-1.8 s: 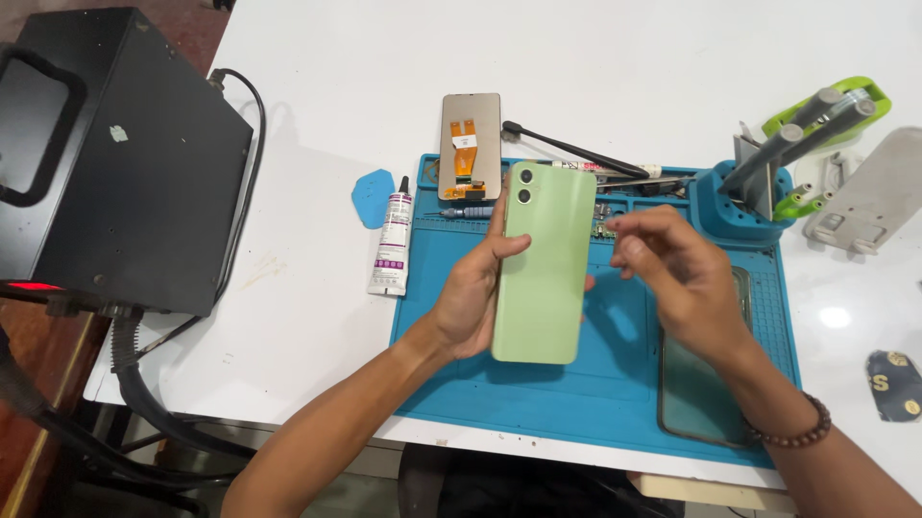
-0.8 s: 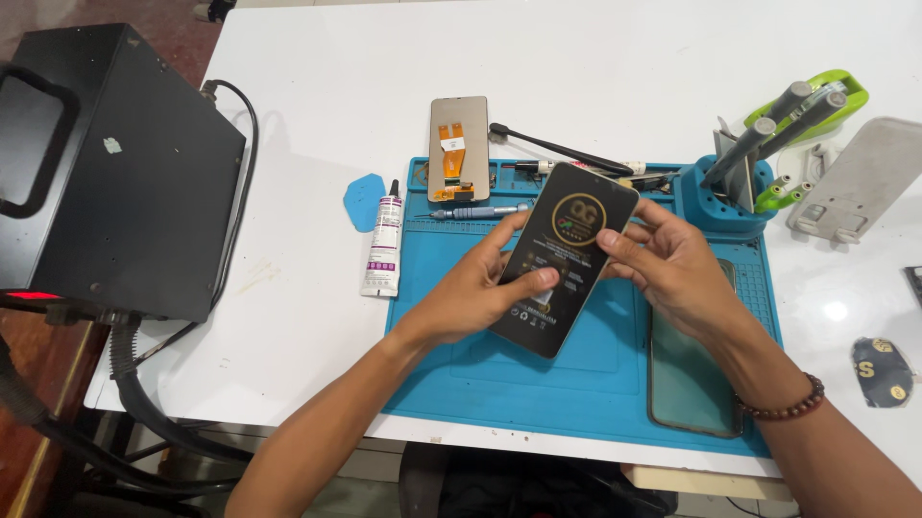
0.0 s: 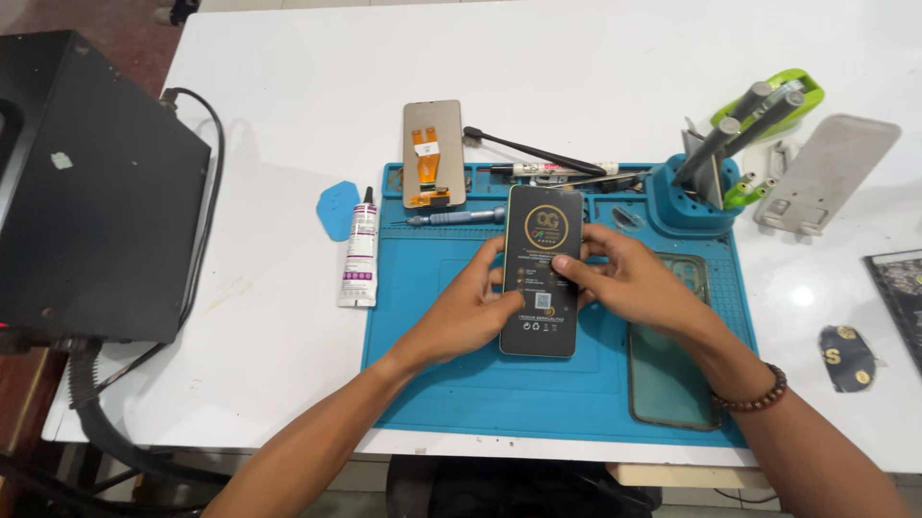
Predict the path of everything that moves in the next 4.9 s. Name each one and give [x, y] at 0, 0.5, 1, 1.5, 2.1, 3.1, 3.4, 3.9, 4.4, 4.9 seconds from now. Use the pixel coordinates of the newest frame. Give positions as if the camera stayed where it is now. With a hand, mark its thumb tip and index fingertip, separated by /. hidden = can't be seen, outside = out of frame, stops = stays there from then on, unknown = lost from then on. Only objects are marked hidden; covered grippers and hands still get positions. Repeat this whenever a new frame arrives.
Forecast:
light green smartphone: [542, 270] [540, 289] [540, 290] [544, 288] [546, 289] [604, 245] [606, 245] [539, 256] [497, 294] [493, 294]
lime green tape dispenser: [769, 105] [769, 105] [769, 105] [769, 105] [769, 105] [743, 102] [752, 94] [754, 16] [574, 253] [592, 248]
left hand: [525, 292]/[525, 234] [534, 301]/[505, 229] [522, 278]/[503, 224] [535, 300]/[508, 224] [541, 298]/[527, 242] [599, 244]/[589, 197] [598, 242]/[589, 195] [528, 257]/[521, 206] [487, 298]/[479, 249] [493, 288]/[482, 240]
right hand: [556, 263]/[551, 245] [559, 276]/[576, 244] [561, 273]/[581, 244] [565, 262]/[582, 236] [576, 252]/[595, 242] [702, 156]/[767, 104] [724, 141]/[753, 77] [688, 107]/outside [573, 317]/[569, 187] [594, 314]/[590, 187]

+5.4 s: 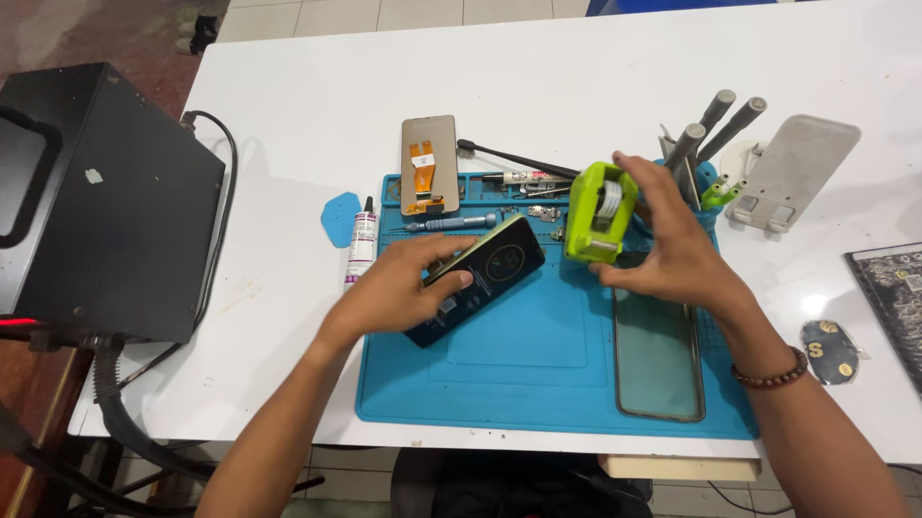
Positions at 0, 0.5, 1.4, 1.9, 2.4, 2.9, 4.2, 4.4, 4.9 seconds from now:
light green smartphone: [475, 279] [502, 310] stops
lime green tape dispenser: [601, 214] [606, 205] [565, 235] [539, 192] [543, 189] [536, 189] [517, 116] [516, 126] [505, 126]
left hand: [471, 281]/[483, 245] [493, 341]/[534, 322] [553, 215]/[547, 187] [536, 195]/[520, 171] [542, 194]/[522, 167] [526, 184]/[510, 173] [513, 87]/[498, 82] [509, 96]/[496, 96] [521, 276]/[519, 230]
right hand: [598, 278]/[614, 158] [600, 265]/[635, 145] [574, 295]/[584, 171] [572, 237]/[570, 217] [584, 229]/[581, 225] [579, 238]/[574, 240] [568, 251]/[563, 247] [570, 247]/[564, 245] [579, 250]/[570, 243]

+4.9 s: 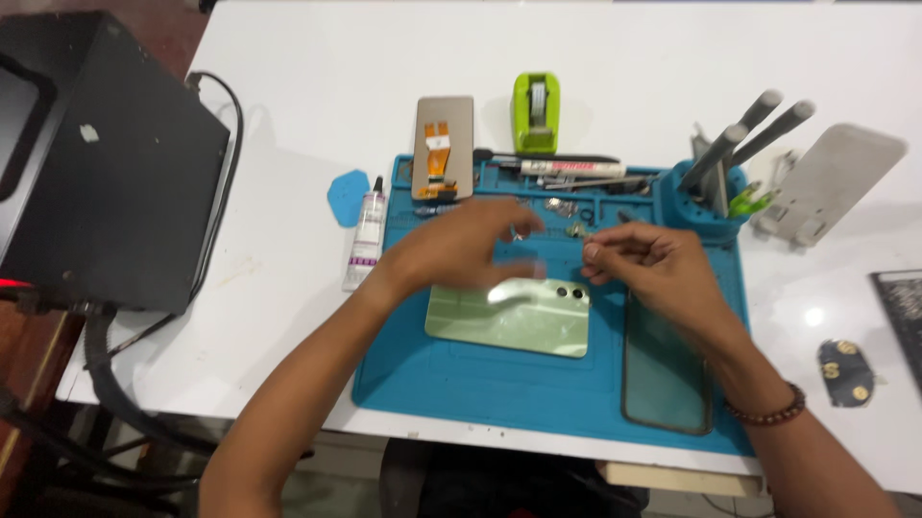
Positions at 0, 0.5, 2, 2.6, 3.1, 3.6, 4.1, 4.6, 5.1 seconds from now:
light green smartphone: [509, 315] [500, 320] [518, 278] [519, 274] [524, 270] [527, 268] [517, 261] [514, 265] [517, 270]
left hand: [532, 277]/[533, 229] [487, 364]/[505, 290] [536, 286]/[522, 224] [539, 294]/[510, 211] [536, 289]/[509, 204] [541, 292]/[509, 200] [545, 287]/[503, 197] [538, 282]/[509, 205] [531, 277]/[516, 219]
right hand: [596, 256]/[586, 246] [595, 254]/[586, 243] [568, 295]/[560, 293] [563, 298]/[557, 299] [561, 304]/[558, 306] [556, 299]/[567, 302] [560, 290]/[566, 275] [568, 287]/[553, 290] [572, 287]/[553, 291]

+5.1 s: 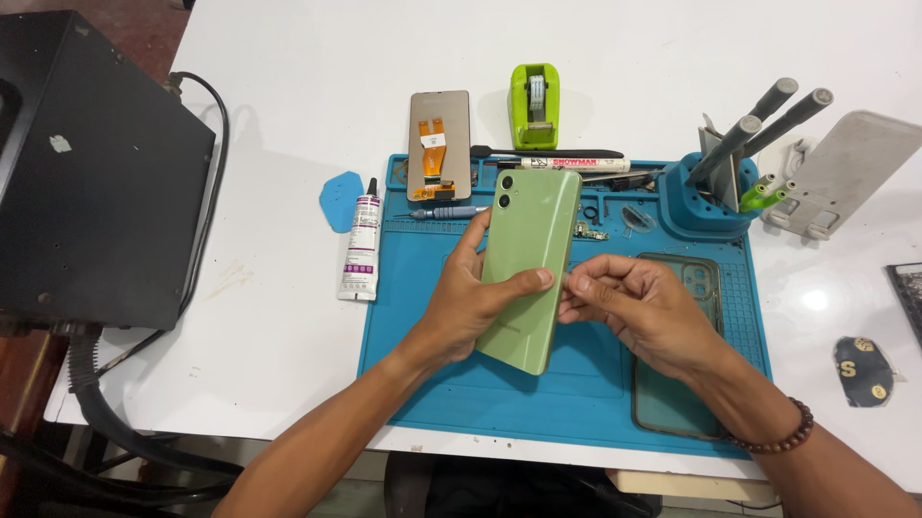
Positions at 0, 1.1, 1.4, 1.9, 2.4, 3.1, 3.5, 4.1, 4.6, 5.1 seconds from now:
light green smartphone: [529, 269] [580, 274] [567, 257] [567, 262] [562, 275] [566, 283] [578, 279] [533, 276] [486, 244] [475, 235]
left hand: [544, 277]/[524, 215] [558, 290]/[578, 229] [525, 249]/[572, 218] [533, 256]/[556, 229] [571, 308]/[559, 236] [573, 324]/[561, 237] [584, 329]/[565, 240] [547, 276]/[548, 253] [496, 234]/[500, 228] [482, 223]/[489, 220]
right hand: [585, 284]/[565, 288] [588, 281]/[576, 276] [584, 268]/[574, 264] [596, 259]/[585, 231] [640, 244]/[611, 217] [648, 248]/[622, 241] [643, 250]/[638, 261] [614, 259]/[589, 241] [542, 150]/[554, 134] [535, 118]/[537, 125]

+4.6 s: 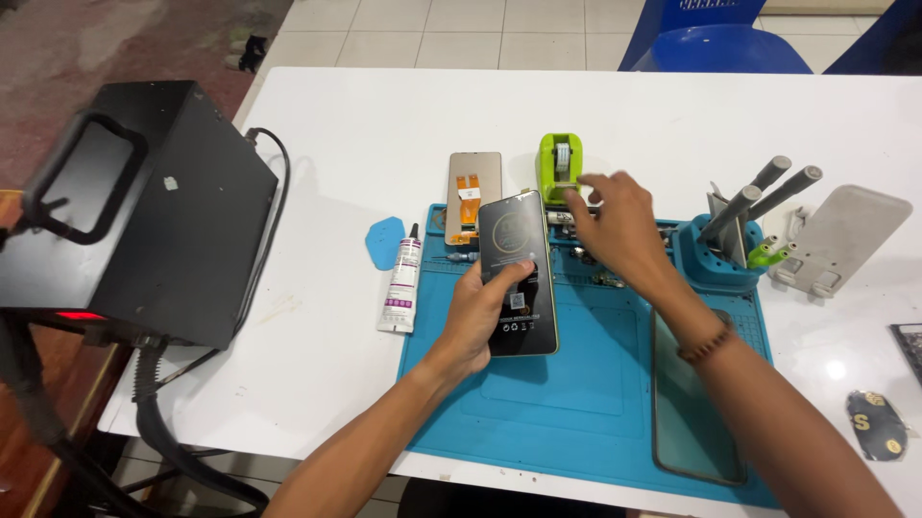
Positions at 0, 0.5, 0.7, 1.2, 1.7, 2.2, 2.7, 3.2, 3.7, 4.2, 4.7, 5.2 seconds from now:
light green smartphone: [519, 273] [509, 265] [508, 265] [509, 262] [513, 269] [532, 280] [539, 274] [536, 279] [541, 291] [543, 299] [548, 308] [543, 307]
left hand: [528, 264]/[531, 261] [516, 255]/[522, 253] [516, 253]/[522, 251] [516, 251]/[522, 250] [526, 262]/[528, 250] [547, 288]/[529, 256] [548, 285]/[525, 258] [550, 287]/[533, 262] [554, 293]/[551, 268] [557, 295]/[562, 275] [556, 300]/[562, 291] [541, 290]/[577, 336]
right hand: [569, 196]/[580, 183] [562, 169]/[563, 175] [569, 174]/[564, 185] [564, 186]/[560, 197] [589, 196]/[590, 197] [598, 245]/[592, 244] [595, 241]/[596, 244] [602, 241]/[608, 227] [616, 241]/[597, 242] [618, 239]/[596, 244] [616, 242]/[593, 233] [608, 248]/[598, 221]

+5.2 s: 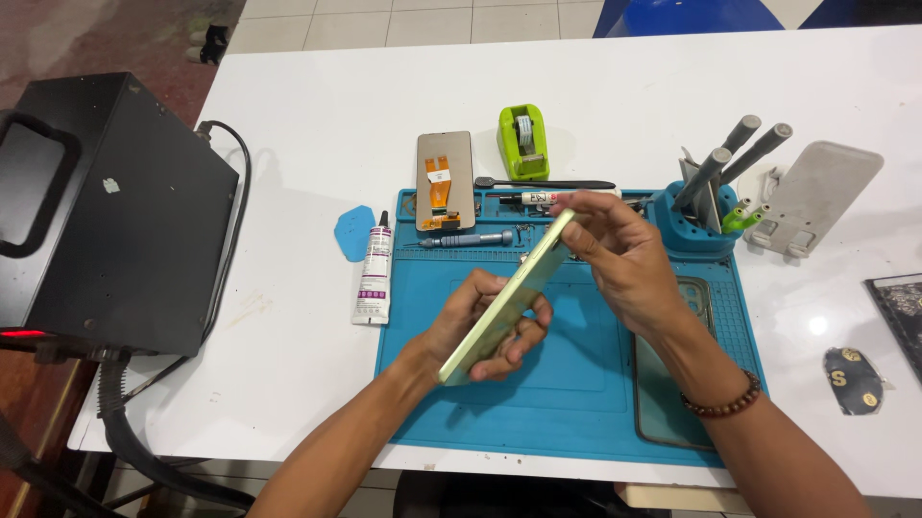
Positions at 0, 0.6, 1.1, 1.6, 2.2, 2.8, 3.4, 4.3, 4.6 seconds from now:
light green smartphone: [509, 296] [534, 304] [528, 294] [525, 300] [519, 309] [515, 324] [555, 293] [530, 264] [533, 266]
left hand: [506, 279]/[545, 324] [503, 272]/[570, 296] [533, 299]/[549, 281] [541, 314]/[538, 262] [530, 319]/[542, 275] [512, 323]/[561, 328] [530, 302]/[554, 269] [511, 282]/[519, 222] [487, 256]/[533, 219]
right hand: [571, 231]/[561, 203] [581, 230]/[565, 225] [572, 257]/[561, 238] [586, 230]/[566, 248] [587, 244]/[578, 231] [577, 278]/[573, 249] [585, 231]/[572, 214] [575, 243]/[541, 215] [581, 243]/[545, 218]

